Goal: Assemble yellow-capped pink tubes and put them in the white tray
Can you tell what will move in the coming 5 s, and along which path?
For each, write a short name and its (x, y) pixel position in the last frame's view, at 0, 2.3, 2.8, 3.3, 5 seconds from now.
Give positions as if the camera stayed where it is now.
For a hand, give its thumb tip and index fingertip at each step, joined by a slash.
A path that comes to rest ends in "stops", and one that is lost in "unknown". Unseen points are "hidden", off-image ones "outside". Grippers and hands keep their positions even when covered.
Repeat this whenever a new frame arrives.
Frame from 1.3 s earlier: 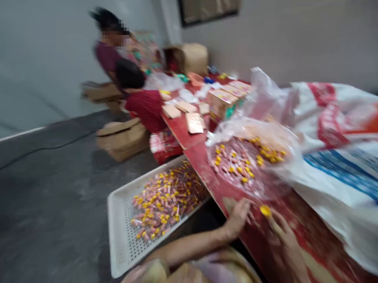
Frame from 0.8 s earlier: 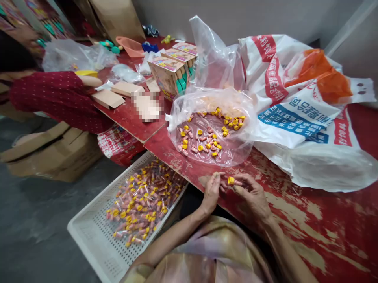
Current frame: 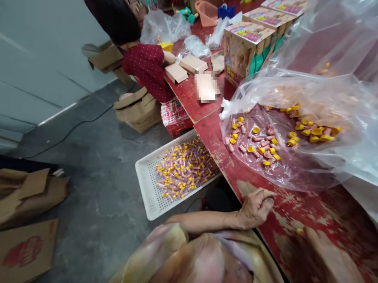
left hand: (272, 201)/(279, 197) (275, 147)/(277, 138) unknown

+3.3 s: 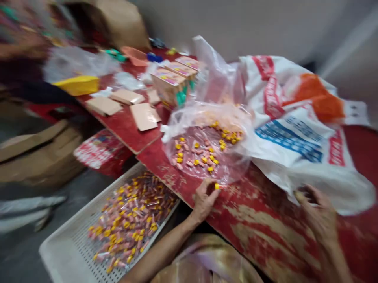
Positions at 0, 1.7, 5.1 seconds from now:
left hand: (219, 190)/(219, 184) (227, 210)/(232, 196) (223, 163)/(226, 159)

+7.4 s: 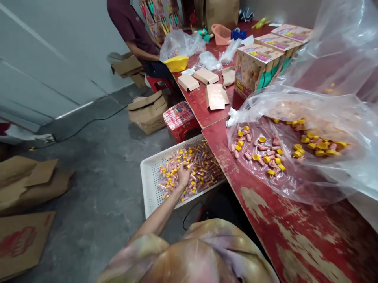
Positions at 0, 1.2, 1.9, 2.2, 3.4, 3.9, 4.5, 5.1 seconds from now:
yellow cap with pink insert: hidden hidden (283, 145) (302, 195) (323, 239) (312, 239) (318, 251) (267, 210)
clear plastic tube: hidden hidden hidden hidden (347, 263) (322, 251) (324, 259) (272, 216)
left hand: (191, 169)/(190, 166) (279, 116)/(281, 114) (291, 148)/(286, 147) (303, 196)/(296, 187) (328, 246)/(315, 231) (311, 251)/(325, 251) (286, 221)/(298, 218) (270, 210)/(266, 207)

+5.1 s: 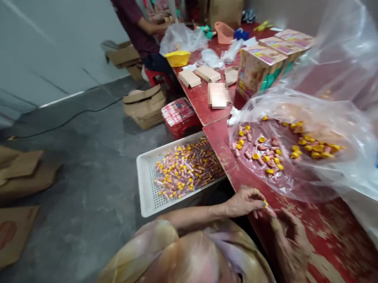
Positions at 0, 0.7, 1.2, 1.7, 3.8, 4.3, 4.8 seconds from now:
yellow-capped pink tube: hidden (181, 161) (224, 170) (301, 238) (182, 162) hidden hidden
left hand: (271, 206)/(266, 203) (187, 162)/(184, 161) (218, 173)/(215, 161) (265, 205)/(274, 196) (186, 160)/(185, 160) (263, 148)/(261, 150) (279, 114)/(283, 113)

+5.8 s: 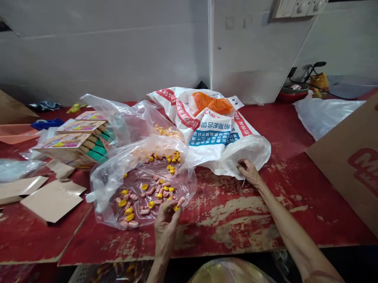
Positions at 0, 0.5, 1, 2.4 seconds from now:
yellow cap with pink insert: (178, 204) (213, 209) (213, 205) (239, 213)
clear plastic tube: (240, 165) (255, 176) (230, 197) (243, 214)
left hand: (180, 208)/(177, 203) (212, 214)/(207, 207) (212, 209)/(207, 205) (206, 221)/(206, 204)
right hand: (239, 167)/(237, 163) (255, 177)/(252, 176) (236, 198)/(233, 195) (247, 216)/(243, 217)

